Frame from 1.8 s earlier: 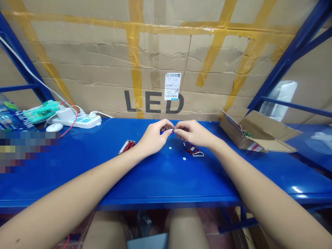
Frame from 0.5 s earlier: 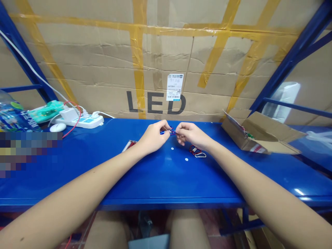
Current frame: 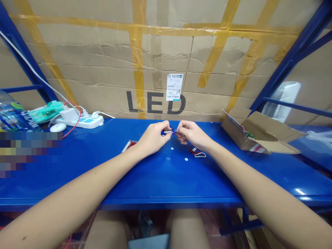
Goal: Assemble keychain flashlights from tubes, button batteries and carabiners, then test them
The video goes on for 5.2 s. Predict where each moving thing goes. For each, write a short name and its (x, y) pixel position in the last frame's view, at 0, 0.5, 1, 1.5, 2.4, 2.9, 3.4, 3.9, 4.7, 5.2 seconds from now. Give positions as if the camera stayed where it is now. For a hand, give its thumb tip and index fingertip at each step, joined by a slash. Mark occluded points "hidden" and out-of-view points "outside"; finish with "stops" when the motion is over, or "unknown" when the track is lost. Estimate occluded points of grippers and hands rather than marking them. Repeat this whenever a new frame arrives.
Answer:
blue keychain flashlight: (165, 133) (168, 133) (171, 133) (171, 132) (166, 128) (169, 132) (171, 133) (169, 135) (173, 134) (173, 134)
left hand: (170, 134)/(169, 134) (169, 135)/(172, 134) (170, 134)/(171, 135) (168, 133)/(169, 134) (167, 129)/(168, 126) (170, 135)/(175, 128) (167, 125)/(169, 122) (156, 112)/(168, 121) (153, 107)/(170, 118) (153, 107)/(169, 120)
right hand: (176, 132)/(181, 131) (174, 134)/(177, 135) (175, 133)/(175, 136) (175, 132)/(176, 136) (176, 130)/(178, 128) (171, 135)/(175, 141) (175, 135)/(176, 139) (172, 136)/(177, 142) stops

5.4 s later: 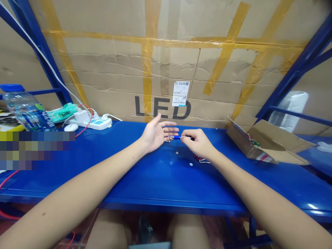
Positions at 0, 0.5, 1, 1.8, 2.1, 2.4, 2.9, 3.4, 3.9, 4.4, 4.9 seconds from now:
blue keychain flashlight: (179, 138) (180, 138) (180, 137) (181, 136) (181, 136) (181, 136) (181, 136) (176, 135) (167, 124) (166, 128) (165, 129)
left hand: (161, 112)/(176, 125) (161, 111)/(175, 124) (160, 111)/(175, 124) (163, 113)/(176, 126) (163, 114)/(177, 126) (163, 114)/(176, 126) (163, 114)/(176, 126) (175, 134)/(175, 132) (161, 123)/(163, 123) (160, 128)/(164, 128) (158, 127)/(164, 129)
right hand: (183, 138)/(186, 145) (184, 138)/(186, 143) (185, 136)/(187, 142) (185, 136)/(190, 142) (185, 135)/(190, 141) (185, 135)/(190, 141) (184, 135)/(189, 142) (175, 138)/(174, 137) (175, 125)/(172, 124) (175, 127)/(170, 128) (176, 128)/(169, 129)

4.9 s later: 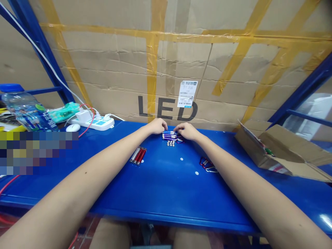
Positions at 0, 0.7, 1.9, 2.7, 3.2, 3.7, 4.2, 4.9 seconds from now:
red flashlight tube: (141, 156) (141, 156) (141, 156) (146, 158) (165, 147) (182, 137) (187, 142) (188, 146)
left hand: (162, 130)/(168, 131) (164, 129)/(168, 131) (147, 141)/(151, 142) (146, 147)/(149, 149) (148, 146)/(152, 149) (151, 149)/(154, 152) (171, 149)/(172, 149) (168, 153)/(173, 156)
right hand: (180, 131)/(173, 132) (180, 131)/(172, 130) (160, 146)/(153, 146) (145, 160)/(144, 158) (157, 161)/(156, 159) (182, 144)/(178, 138) (188, 149)/(187, 146) (188, 154)/(186, 151)

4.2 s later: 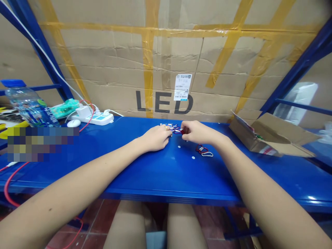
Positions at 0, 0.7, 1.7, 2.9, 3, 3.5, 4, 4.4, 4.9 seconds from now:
red flashlight tube: (184, 131) (185, 135) (180, 138) (179, 139) (179, 139) (179, 139) (180, 134) (179, 130) (181, 129)
left hand: (169, 138)/(170, 138) (166, 140)/(171, 144) (160, 142)/(163, 143) (174, 139)/(176, 141) (173, 139)/(177, 140) (174, 139)/(177, 139) (175, 140)/(174, 139) (177, 133)/(177, 135) (177, 134)/(177, 137)
right hand: (185, 136)/(184, 134) (185, 140)/(183, 137) (182, 142)/(176, 142) (179, 141)/(174, 141) (179, 141)/(175, 141) (180, 140)/(176, 141) (183, 136)/(175, 136) (180, 132)/(177, 131) (182, 130)/(178, 129)

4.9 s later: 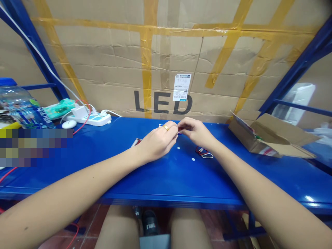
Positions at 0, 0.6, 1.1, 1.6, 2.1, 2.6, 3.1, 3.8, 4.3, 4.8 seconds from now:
red flashlight tube: (180, 130) (179, 130) (181, 129) (180, 129) (178, 131) (177, 133) (176, 139) (176, 140) (172, 137) (160, 125)
silver button battery: hidden hidden hidden hidden hidden (166, 144) (168, 136) (171, 136) (173, 136) hidden
left hand: (176, 135)/(176, 139) (173, 131)/(176, 133) (175, 134)/(179, 132) (174, 133)/(179, 130) (171, 132)/(173, 132) (163, 143)/(166, 144) (166, 139)/(167, 141) (174, 140)/(176, 142) (173, 140)/(173, 136) (165, 127)/(167, 125)
right hand: (181, 131)/(178, 130) (180, 133)/(177, 131) (178, 134)/(177, 131) (178, 133)/(177, 130) (177, 135)/(175, 133) (175, 138)/(175, 134) (178, 143)/(174, 142) (176, 144)/(175, 142) (172, 143)/(172, 140) (169, 145)/(167, 146)

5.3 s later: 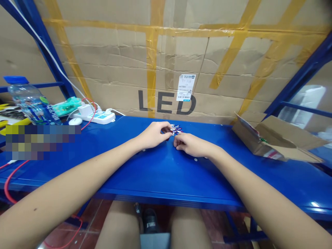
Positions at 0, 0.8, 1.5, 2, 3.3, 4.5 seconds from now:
red flashlight tube: (167, 130) (168, 130) (170, 140) (168, 132) (164, 125) (170, 134)
silver button battery: (176, 147) (175, 140) (175, 135) (175, 129) hidden hidden
left hand: (171, 134)/(173, 133) (171, 133)/(173, 133) (174, 138)/(173, 141) (171, 129)/(173, 130) (163, 124)/(166, 122) (170, 134)/(170, 138)
right hand: (181, 147)/(176, 149) (182, 152)/(181, 150) (177, 134)/(176, 136) (178, 130)/(174, 130) (170, 123)/(173, 123) (177, 134)/(175, 141)

